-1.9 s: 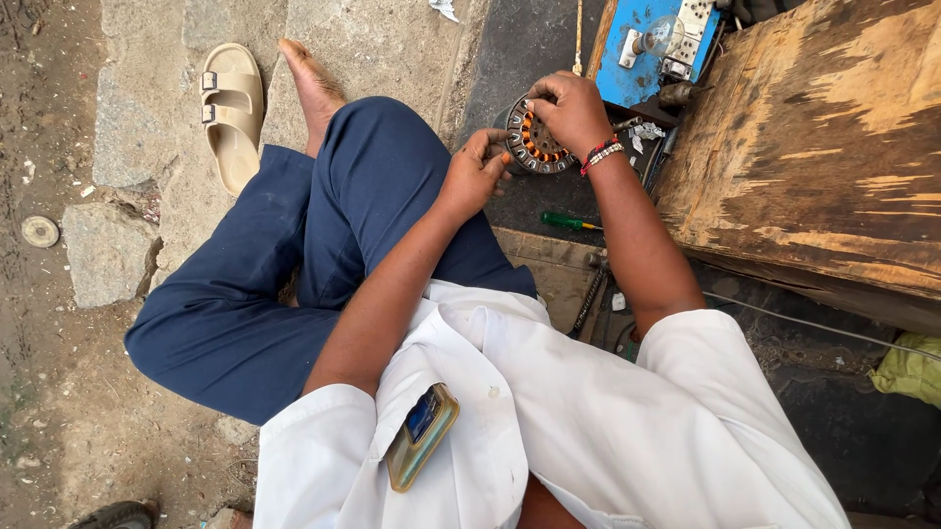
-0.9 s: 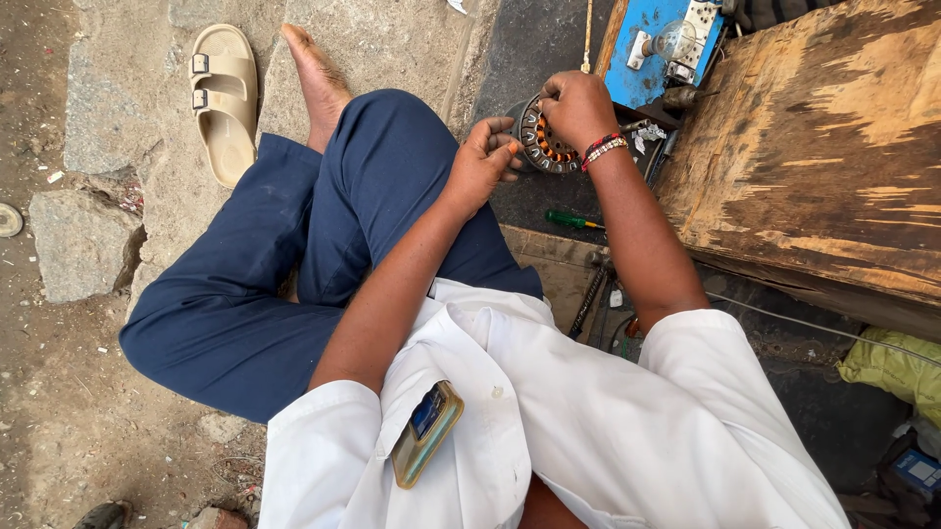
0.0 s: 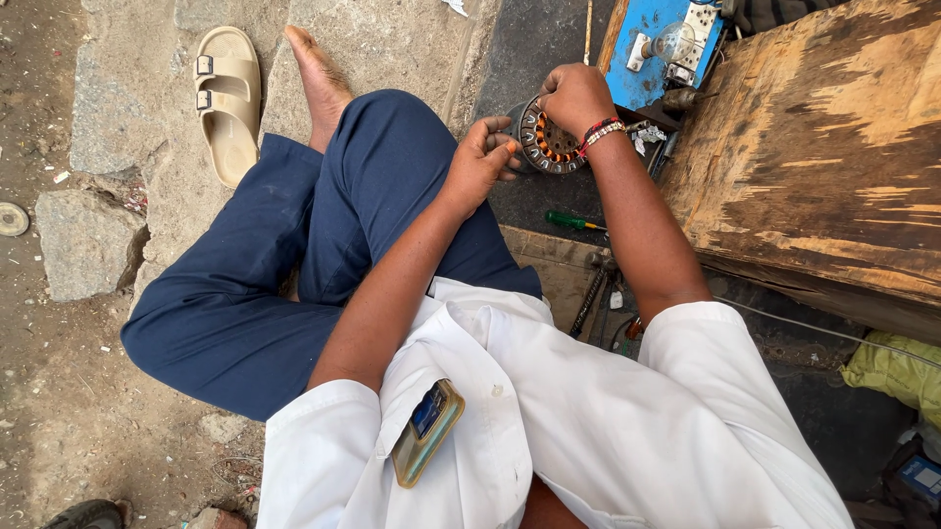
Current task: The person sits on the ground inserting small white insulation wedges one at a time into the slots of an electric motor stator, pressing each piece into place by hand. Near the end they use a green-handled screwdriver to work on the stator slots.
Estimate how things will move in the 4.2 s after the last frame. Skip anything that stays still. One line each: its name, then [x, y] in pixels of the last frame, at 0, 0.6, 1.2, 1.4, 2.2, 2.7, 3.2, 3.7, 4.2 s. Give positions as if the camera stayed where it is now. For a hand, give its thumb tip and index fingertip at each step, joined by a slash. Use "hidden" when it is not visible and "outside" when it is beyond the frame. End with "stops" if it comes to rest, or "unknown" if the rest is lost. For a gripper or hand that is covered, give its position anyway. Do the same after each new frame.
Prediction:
round motor stator with copper windings: [556, 135] [552, 136] [550, 134] [550, 134] [548, 134] [548, 134] [547, 137] [544, 149] [541, 154]
small white insulation wedge: [537, 106] hidden hidden hidden [532, 101] [532, 102] [529, 112] [525, 121] [524, 128]
right hand: [533, 97]/[540, 92] [540, 93]/[536, 92] [526, 93]/[532, 92] [526, 97]/[532, 89] [525, 96]/[527, 89] [528, 99]/[530, 91] [532, 108]/[533, 100] [530, 129]/[534, 111] [526, 135]/[532, 127]

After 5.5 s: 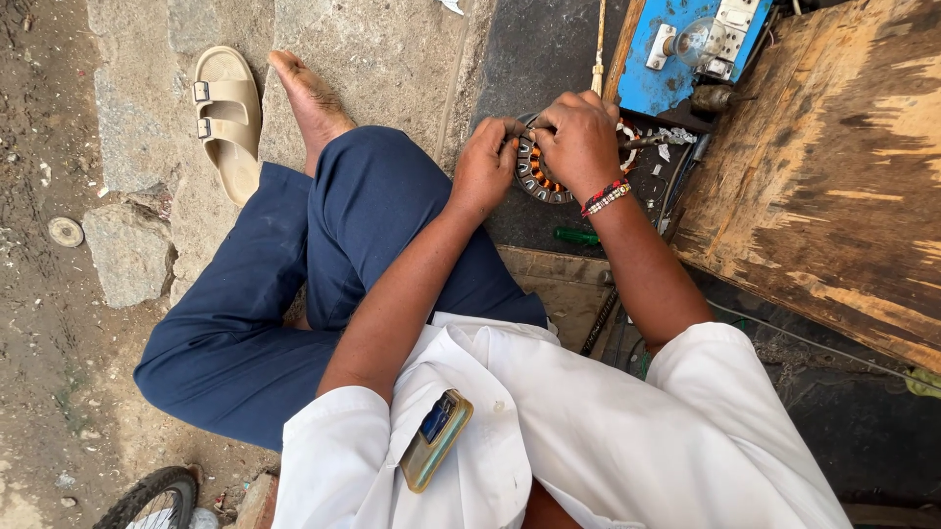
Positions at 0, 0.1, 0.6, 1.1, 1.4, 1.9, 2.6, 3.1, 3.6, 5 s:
green-handled screwdriver: [579, 237] [579, 237] [579, 237] [579, 237] [579, 237] [579, 237] [579, 237] [579, 237] [579, 237] [584, 113]
right hand: [533, 132]/[540, 131] [533, 135]/[539, 132] [529, 141]/[535, 122] [525, 138]/[530, 128] [525, 140]/[530, 131] [526, 143]/[528, 131] [525, 139]/[535, 129] [528, 138]/[535, 124] [646, 167]/[644, 159] [569, 123]/[583, 97]

